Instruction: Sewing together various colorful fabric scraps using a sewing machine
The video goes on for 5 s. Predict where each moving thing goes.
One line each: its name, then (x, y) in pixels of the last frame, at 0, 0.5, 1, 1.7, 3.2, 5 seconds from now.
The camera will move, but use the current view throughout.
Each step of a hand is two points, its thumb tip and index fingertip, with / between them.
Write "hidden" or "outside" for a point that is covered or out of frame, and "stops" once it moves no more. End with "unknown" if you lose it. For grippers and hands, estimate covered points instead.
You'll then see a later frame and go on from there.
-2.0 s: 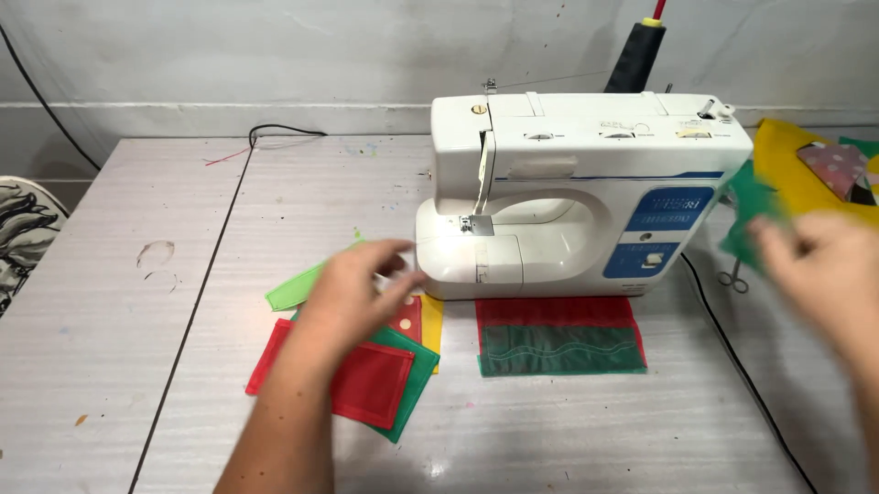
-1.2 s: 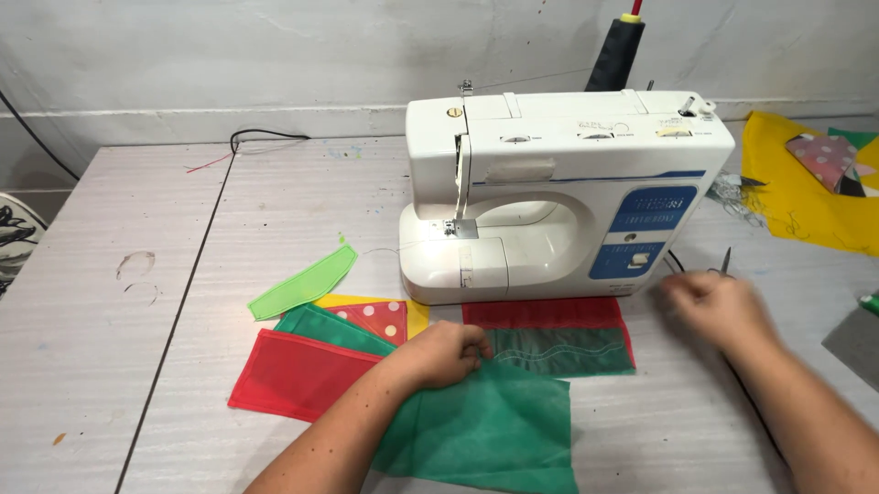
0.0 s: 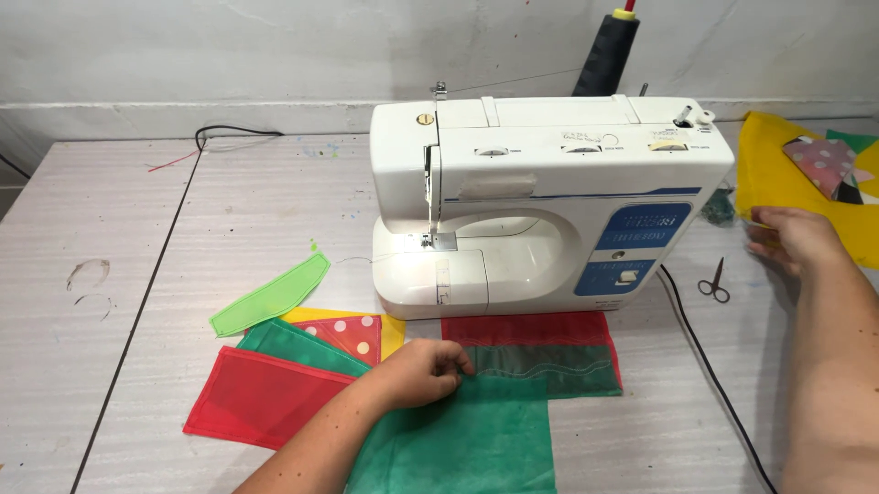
large green fabric rectangle: (460, 436) (459, 435) (459, 432) (457, 430) (458, 431) (470, 419)
narrow green fabric strip: hidden hidden hidden hidden (783, 203) (810, 239)
large yellow fabric sheet: (810, 189) (805, 193) (795, 189) (788, 220) (775, 232) (775, 232)
small green fabric scrap: (852, 140) (852, 140) (852, 140) (829, 168) (825, 181) (825, 181)
left hand: (450, 377)/(469, 376) (449, 375)/(468, 374) (447, 376)/(466, 374) (446, 374)/(466, 373) (445, 376)/(464, 375) (446, 352)/(454, 337)
right hand: (760, 211)/(755, 209) (687, 212)/(693, 203) (760, 223)/(789, 226) (708, 237)/(725, 241) (843, 205)/(843, 204) (806, 242)/(818, 233)

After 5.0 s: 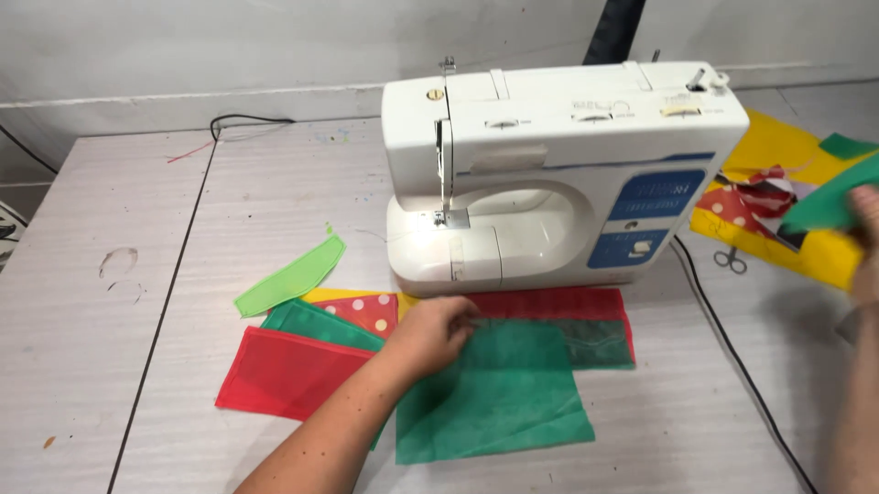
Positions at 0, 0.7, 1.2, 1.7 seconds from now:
large green fabric rectangle: (492, 391) (492, 425) stops
narrow green fabric strip: (834, 203) (534, 357) (492, 367) (489, 369)
left hand: (467, 327)/(474, 313) (528, 359)/(529, 320) (424, 375)/(429, 351) (420, 381)/(409, 374)
right hand: (829, 206)/(842, 196) (542, 348)/(551, 341) (568, 360)/(559, 323) (552, 362)/(549, 327)

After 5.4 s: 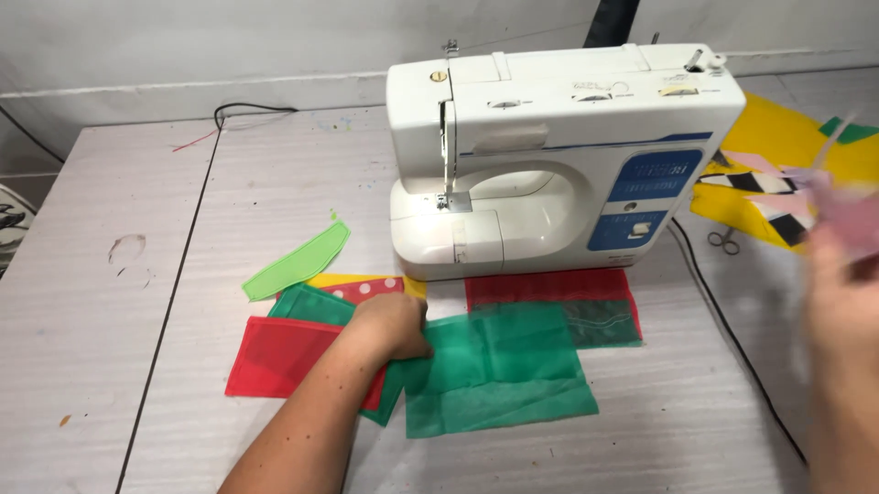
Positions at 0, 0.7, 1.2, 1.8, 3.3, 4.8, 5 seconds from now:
large green fabric rectangle: (500, 394) (500, 394) (500, 394) (500, 394) (500, 394) (524, 359) (529, 363)
narrow green fabric strip: (494, 347) (494, 347) (494, 347) (494, 347) (692, 375) (679, 408) (679, 408)
red polka-dot fabric triangle: (846, 217) (508, 358) (519, 381) (504, 362) (516, 385) (528, 328) (534, 320)
left hand: (428, 352)/(417, 332) (509, 334)/(507, 325) (464, 392)/(461, 375) (450, 358)/(448, 348) (460, 362)/(449, 351) (467, 340)/(465, 326) (470, 331)/(472, 313)
right hand: (823, 227)/(850, 210) (574, 344)/(570, 320) (559, 359)/(569, 339) (558, 347)/(553, 313) (714, 343)/(707, 342) (587, 312)/(588, 285) (613, 305)/(619, 271)

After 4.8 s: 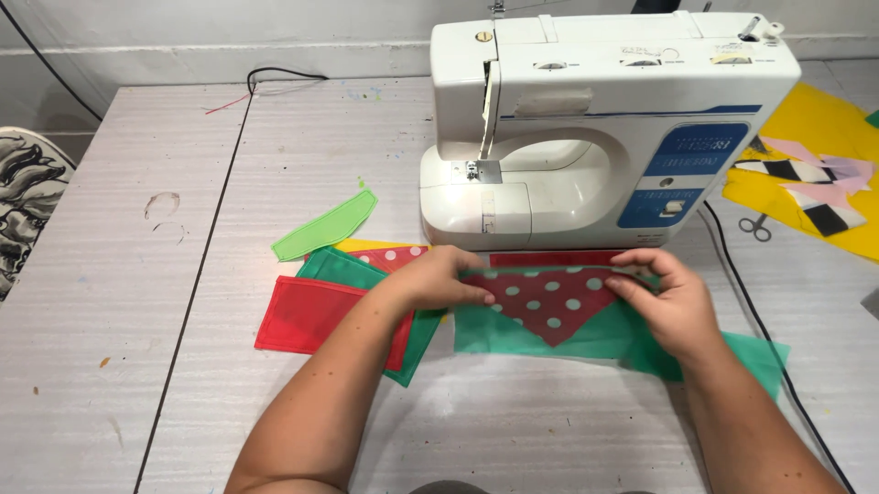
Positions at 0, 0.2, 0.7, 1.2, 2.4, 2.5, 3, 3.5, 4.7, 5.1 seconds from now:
large green fabric rectangle: (552, 318) (560, 315) (521, 377) (512, 368) (521, 365) (520, 365) (516, 374) (514, 377) (511, 394) (511, 394)
narrow green fabric strip: (721, 360) (721, 360) (721, 360) (721, 360) (721, 360) (721, 360) (685, 378) (709, 367) (558, 394) (532, 353)
red polka-dot fabric triangle: (549, 301) (568, 293) (525, 364) (520, 354) (524, 353) (523, 354) (524, 363) (521, 365) (514, 408) (514, 408)
left hand: (491, 305)/(489, 292) (498, 292)/(499, 276) (460, 344)/(458, 337) (459, 325)/(458, 318) (453, 312)/(451, 306) (453, 313)/(452, 307) (452, 314)/(452, 311) (451, 318)/(449, 319) (473, 343)/(482, 332) (453, 329)/(454, 294)
right hand: (611, 285)/(614, 258) (640, 277)/(647, 244) (572, 338)/(574, 303) (577, 329)/(586, 284) (588, 320)/(598, 272) (588, 321)/(599, 271) (620, 351)/(624, 337) (684, 320)/(701, 319) (586, 377)/(564, 340) (618, 337)/(611, 302)

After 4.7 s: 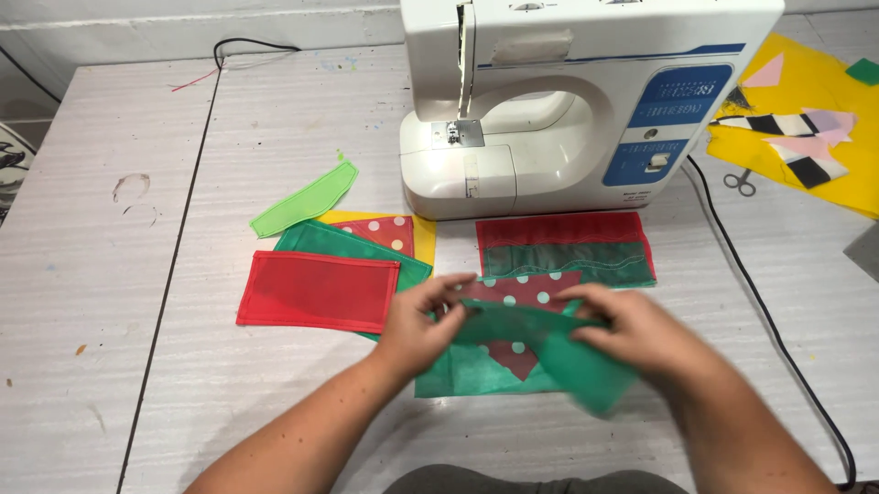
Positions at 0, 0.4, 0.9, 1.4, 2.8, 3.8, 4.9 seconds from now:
narrow green fabric strip: (549, 346) (523, 308) (512, 359) (510, 357) (519, 358) stops
red polka-dot fabric triangle: (519, 299) (519, 299) (519, 299) (519, 299) (483, 307) stops
left hand: (462, 307)/(471, 296) (442, 295)/(441, 260) (426, 364)/(438, 325) (425, 360)/(431, 326) (495, 393)/(489, 396) (498, 405)/(490, 404) (497, 407)/(495, 403)
right hand: (577, 336)/(554, 302) (608, 293)/(600, 260) (588, 346)/(568, 311) (582, 343)/(568, 309) (495, 301)/(496, 278) (498, 281)/(497, 267) (492, 285)/(505, 280)

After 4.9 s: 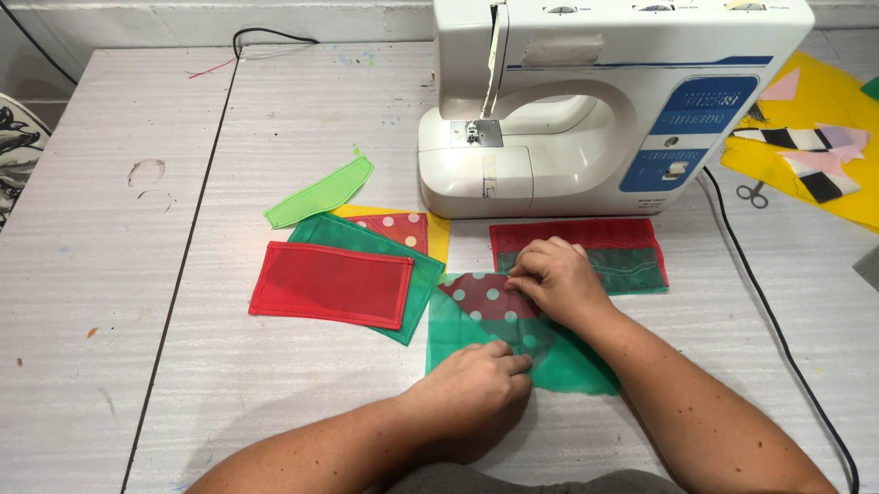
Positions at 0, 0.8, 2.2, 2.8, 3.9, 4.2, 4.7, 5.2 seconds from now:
large green fabric rectangle: (522, 332) (522, 332) (522, 326) (520, 330) (572, 418) (538, 382) (517, 351) (510, 347)
narrow green fabric strip: (536, 355) (536, 355) (521, 352) (520, 353) (558, 393) (533, 340) (514, 321) (509, 315)
red polka-dot fabric triangle: (499, 303) (672, 317) (698, 312) stops
left hand: (509, 403)/(507, 399) (500, 340)/(489, 346) (466, 317)/(460, 307) (445, 294)/(450, 281) (468, 378)/(501, 375) (477, 342)/(483, 315) (460, 317)/(463, 301) (456, 312)/(462, 295)
right hand: (505, 283)/(518, 279) (669, 282)/(677, 287) (583, 301)/(582, 298) (582, 283)/(576, 271) (631, 372)/(617, 357) (597, 316)/(580, 294) (577, 311)/(577, 272) (592, 310)/(590, 269)

